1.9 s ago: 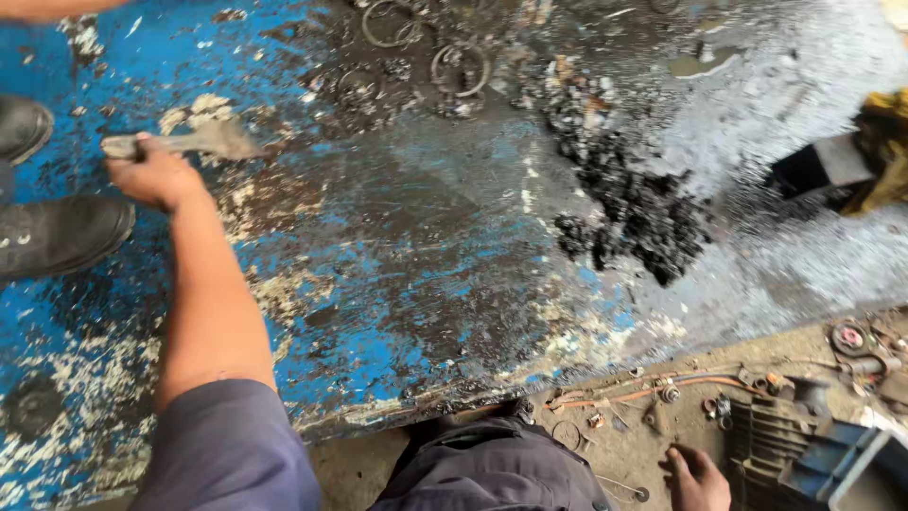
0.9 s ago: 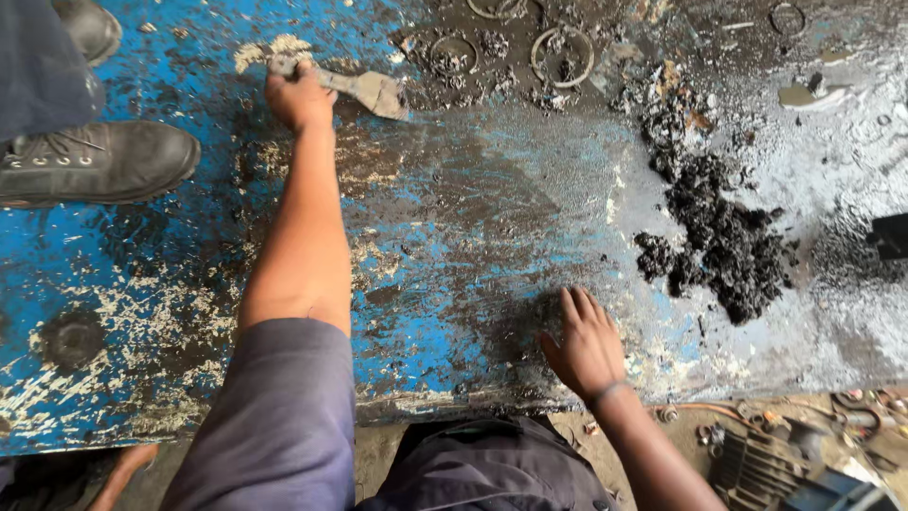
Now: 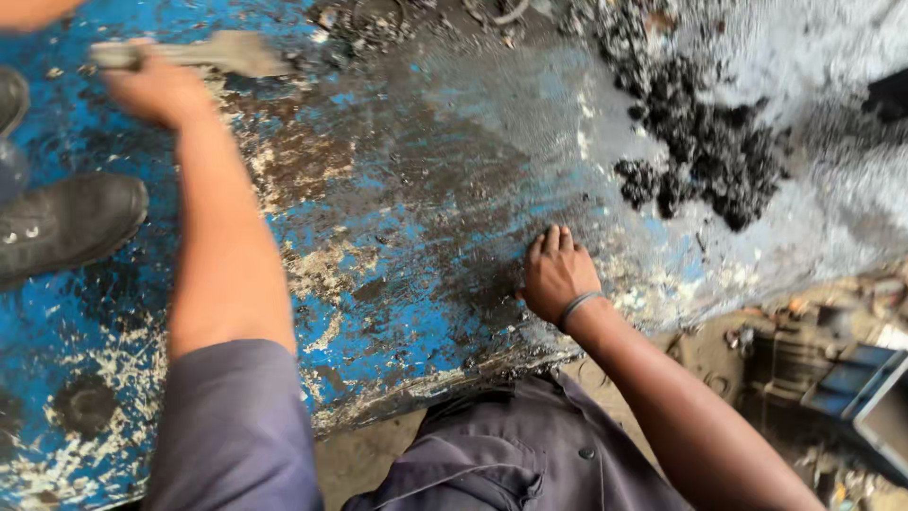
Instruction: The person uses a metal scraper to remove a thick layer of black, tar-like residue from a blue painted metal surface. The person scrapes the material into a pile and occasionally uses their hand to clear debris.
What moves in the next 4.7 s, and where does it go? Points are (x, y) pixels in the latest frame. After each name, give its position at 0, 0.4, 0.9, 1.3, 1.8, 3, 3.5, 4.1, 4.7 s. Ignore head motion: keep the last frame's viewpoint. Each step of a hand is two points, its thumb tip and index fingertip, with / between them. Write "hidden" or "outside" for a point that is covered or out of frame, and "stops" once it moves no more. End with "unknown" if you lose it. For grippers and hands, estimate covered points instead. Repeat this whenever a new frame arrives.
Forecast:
metal scraper: (196, 55) (291, 25) (326, 35) (410, 63) (295, 65) (540, 121) (562, 169) (600, 209) (469, 345)
left hand: (145, 30)/(136, 33) (261, 16)/(256, 17) (278, 3)/(281, 8) (350, 38)/(346, 42) (259, 44)/(251, 51) (522, 87)/(508, 96) (530, 157)/(521, 157) (563, 195)/(558, 196) (439, 352)/(418, 348)
right hand: (519, 292)/(546, 234) (511, 292)/(538, 230) (511, 294)/(539, 232) (514, 296)/(542, 236) (526, 281)/(545, 239) (553, 305)/(569, 263) (652, 345)/(656, 309) (673, 355)/(673, 330) (670, 350)/(668, 331)

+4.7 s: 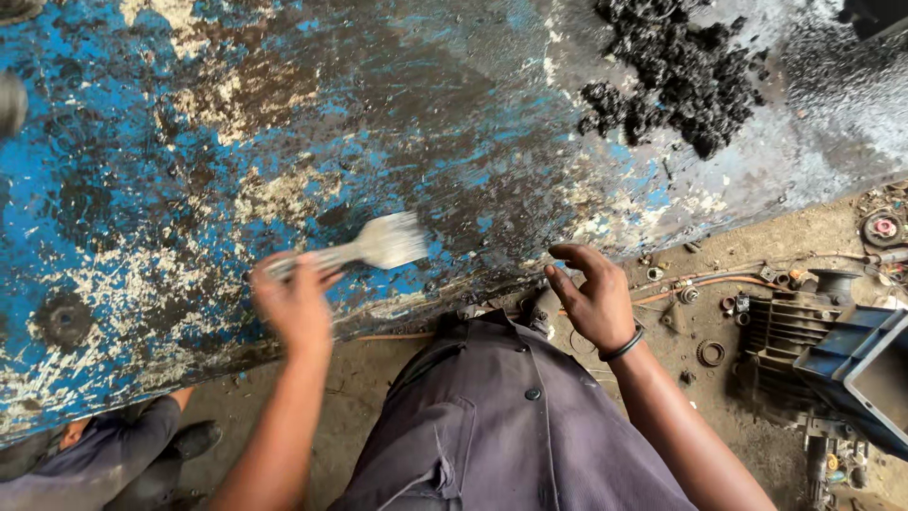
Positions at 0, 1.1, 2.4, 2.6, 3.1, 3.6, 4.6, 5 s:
metal scraper: (352, 251) (532, 232) (436, 348) (458, 329) (454, 347) (552, 283) (524, 295) (550, 282)
left hand: (315, 252)/(297, 247) (505, 223)/(491, 213) (420, 257)/(418, 248) (421, 257)/(421, 249) (422, 255)/(422, 248) (422, 251)/(421, 244) (425, 245)/(424, 240) (427, 243)/(425, 238)
right hand: (548, 268)/(554, 250) (550, 260)/(561, 227) (444, 335)/(434, 316) (462, 322)/(456, 303) (457, 339)/(452, 319) (551, 275)/(549, 260) (542, 276)/(538, 266) (560, 264)/(556, 252)

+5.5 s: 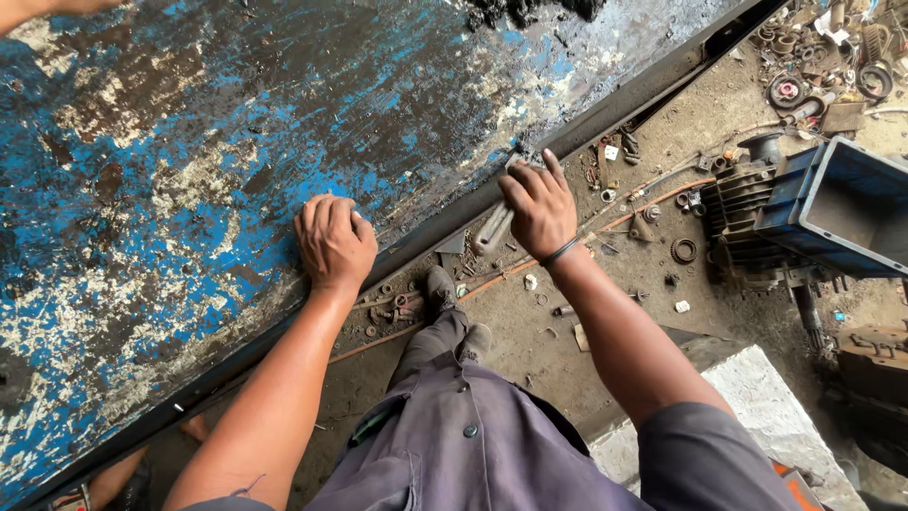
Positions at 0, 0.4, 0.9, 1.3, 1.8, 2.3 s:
metal scraper: (505, 203) (508, 201) (503, 216) (501, 215) (525, 203) (527, 205)
right hand: (508, 191)/(502, 179) (512, 191)/(503, 178) (513, 196)/(504, 185) (525, 192)/(512, 187) (528, 184)/(523, 175) (522, 195)/(518, 183)

